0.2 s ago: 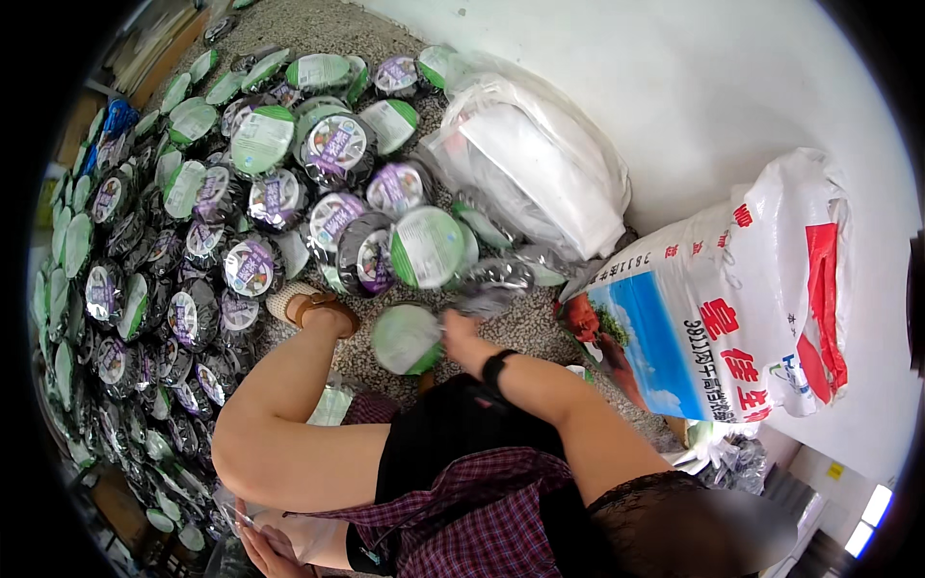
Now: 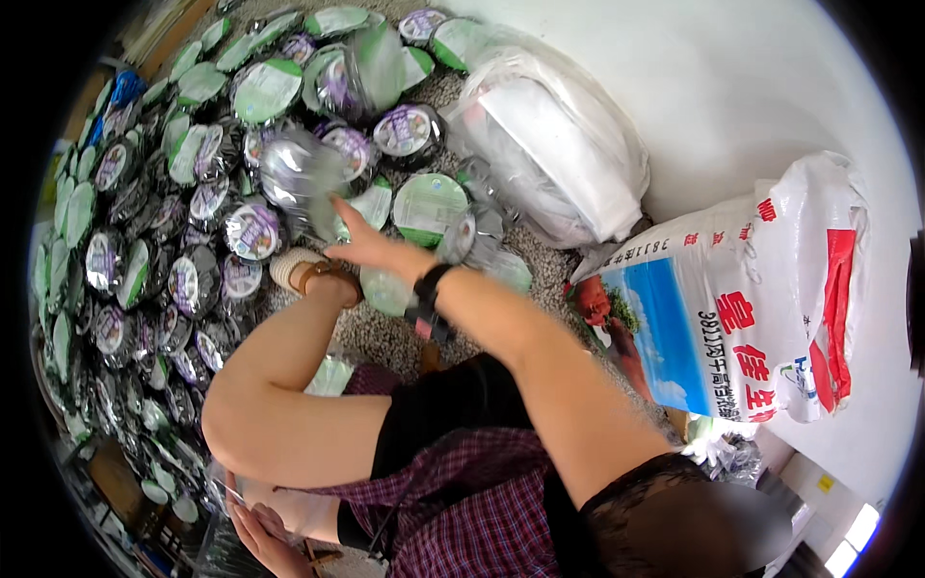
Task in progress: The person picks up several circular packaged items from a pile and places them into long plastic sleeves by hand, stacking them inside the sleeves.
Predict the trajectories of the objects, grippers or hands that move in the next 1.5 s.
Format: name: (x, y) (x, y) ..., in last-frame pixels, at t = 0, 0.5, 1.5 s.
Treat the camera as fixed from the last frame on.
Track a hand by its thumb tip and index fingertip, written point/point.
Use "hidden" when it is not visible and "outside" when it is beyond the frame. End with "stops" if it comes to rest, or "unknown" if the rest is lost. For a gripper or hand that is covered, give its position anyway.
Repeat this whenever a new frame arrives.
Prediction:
clear plastic sleeve: (275, 506) (284, 508) (292, 494)
round seaweed pack with green label: (502, 272) (502, 272) (434, 318)
round seaweed pack with purple label: (301, 176) (262, 147) (262, 147)
left hand: (236, 509)/(226, 487) (250, 515)/(249, 491) (287, 514)/(291, 494)
right hand: (341, 252)/(353, 206) (567, 361)/(560, 342) (481, 285)/(503, 264)

